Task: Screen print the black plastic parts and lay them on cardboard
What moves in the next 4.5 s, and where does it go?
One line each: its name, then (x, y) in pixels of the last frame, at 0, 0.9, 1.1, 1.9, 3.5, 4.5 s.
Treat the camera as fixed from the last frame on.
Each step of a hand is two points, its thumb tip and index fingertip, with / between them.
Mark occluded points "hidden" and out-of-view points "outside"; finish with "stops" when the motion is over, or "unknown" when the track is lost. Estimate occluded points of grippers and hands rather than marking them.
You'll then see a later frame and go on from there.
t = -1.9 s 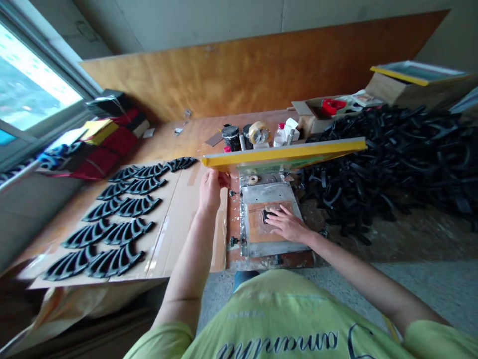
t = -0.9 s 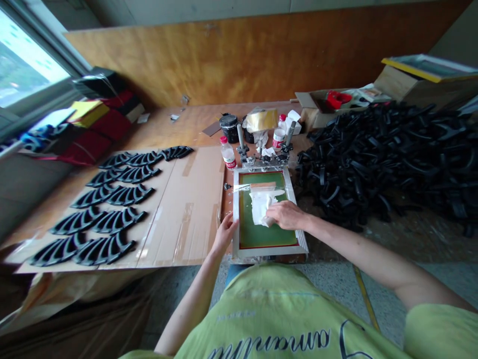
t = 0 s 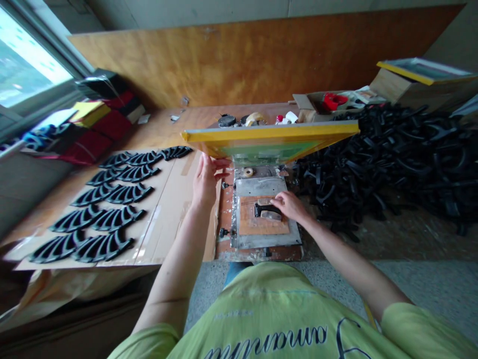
screen printing frame with yellow edge: (267, 146) (256, 149) (256, 149) (265, 207) (268, 179) (269, 147)
black plastic handle part: (267, 209) (217, 221) (200, 225) stops
black plastic handle part: hidden (330, 216) (306, 208) hidden (264, 210) hidden
right hand: (275, 199)/(279, 200) (338, 216)/(331, 215) (301, 213)/(300, 206) (293, 190)/(289, 190) unknown

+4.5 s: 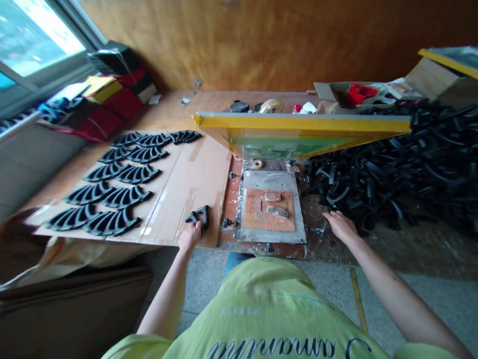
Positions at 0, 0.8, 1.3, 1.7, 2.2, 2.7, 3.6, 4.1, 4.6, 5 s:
screen printing frame with yellow edge: (282, 139) (284, 150) (268, 203) (269, 202) (269, 203) (281, 151) (279, 135) (279, 135) (273, 202) (268, 203)
squeegee: hidden hidden (267, 182) (274, 212) (270, 194) hidden hidden hidden (270, 163) (264, 186)
black plastic handle part: hidden (272, 203) hidden hidden hidden (273, 206) (185, 225) (187, 223) (191, 221) (191, 221)
right hand: (334, 220)/(322, 215) (280, 201)/(286, 201) (271, 187)/(269, 179) (278, 211)/(273, 214) (269, 201)/(266, 196) (294, 187)/(299, 190) (343, 195)/(337, 200) (275, 208)/(264, 202) (307, 185)/(300, 178) (269, 193)/(268, 191)

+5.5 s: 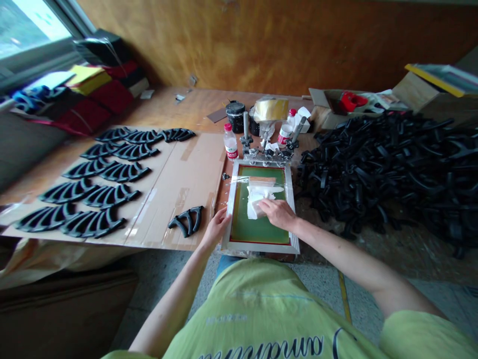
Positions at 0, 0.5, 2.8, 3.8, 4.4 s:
screen printing frame with yellow edge: (261, 205) (266, 201) (262, 207) (261, 205) (272, 175)
squeegee: (261, 207) (264, 167) (264, 167) (260, 216) (270, 145)
left hand: (232, 214)/(231, 209) (217, 191)/(227, 192) (231, 213)/(227, 201) (232, 214)/(231, 209) (209, 158)/(224, 163)
right hand: (268, 209)/(262, 209) (286, 160)/(289, 148) (291, 180)/(287, 171) (264, 215)/(259, 215) (291, 182)/(294, 185)

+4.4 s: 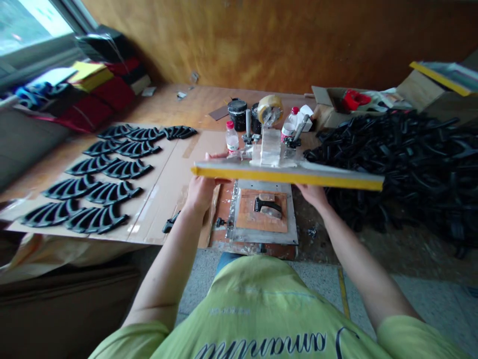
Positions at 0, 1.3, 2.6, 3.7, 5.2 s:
screen printing frame with yellow edge: (275, 173) (288, 140) (288, 140) (288, 140) (262, 204)
squeegee: (270, 147) (270, 147) (270, 147) (270, 147) (260, 184)
black plastic handle part: (199, 212) (199, 212) (194, 196) (182, 144) (183, 146)
black plastic handle part: (191, 215) (191, 215) (187, 198) (178, 146) (177, 146)
black plastic handle part: (183, 220) (183, 220) (176, 198) (171, 145) (171, 146)
black plastic handle part: (174, 226) (174, 226) (167, 203) (164, 145) (165, 146)
black plastic handle part: (267, 205) (167, 235) (158, 212) (157, 148) (158, 146)
black plastic handle part: hidden (317, 176) (248, 200) hidden hidden
left hand: (212, 155)/(227, 160) (176, 228)/(184, 243) (196, 207)/(188, 203) (180, 154)/(176, 148) (235, 208)/(231, 199)
right hand: (293, 180)/(296, 183) (324, 171)/(328, 165) (266, 206)/(259, 205) unknown

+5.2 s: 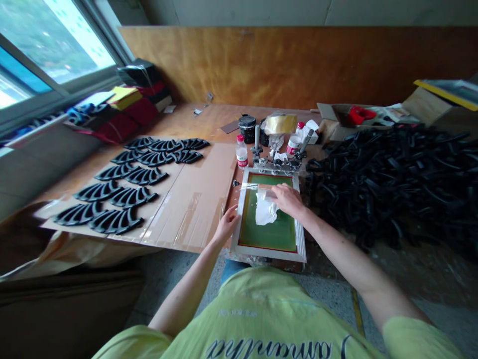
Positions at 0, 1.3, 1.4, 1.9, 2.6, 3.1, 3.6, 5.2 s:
screen printing frame with yellow edge: (269, 212) (284, 172) (289, 150) (283, 150) (283, 150) (283, 150) (272, 211) (283, 174)
squeegee: (267, 192) (275, 152) stops
black plastic handle part: hidden (274, 215) (272, 213) (239, 214) (213, 218) stops
left hand: (242, 215)/(239, 207) (224, 160)/(238, 164) (224, 150)/(237, 154) (237, 212)/(239, 223) (221, 199)/(216, 204) (226, 165)/(232, 168) (234, 198)/(239, 198) (224, 161)/(237, 165)

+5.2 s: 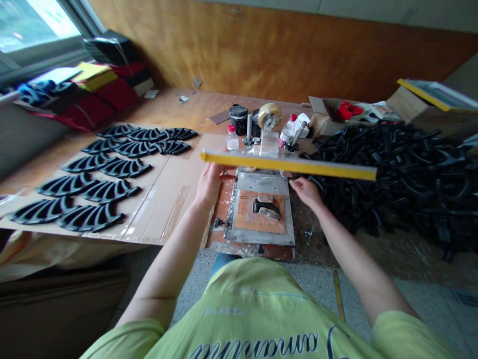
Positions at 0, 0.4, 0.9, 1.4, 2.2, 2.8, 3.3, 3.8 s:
screen printing frame with yellow edge: (278, 165) (280, 140) (280, 140) (280, 140) (268, 198) (261, 204) (261, 204) (280, 152)
squeegee: (270, 144) (270, 144) (270, 144) (270, 144) (270, 144) (265, 212) (264, 196) hidden
black plastic handle part: (266, 207) (258, 202) (181, 213) (184, 213) (190, 212) (190, 212) (190, 212) hidden
black plastic handle part: hidden hidden (308, 196) (260, 204) hidden hidden hidden (265, 206)
left hand: (215, 150)/(229, 155) (255, 205)/(258, 211) (192, 212)/(191, 220) (209, 157)/(218, 163) (219, 182)/(231, 187) (232, 210)/(230, 203) (233, 209)/(230, 201) (212, 144)/(229, 147)

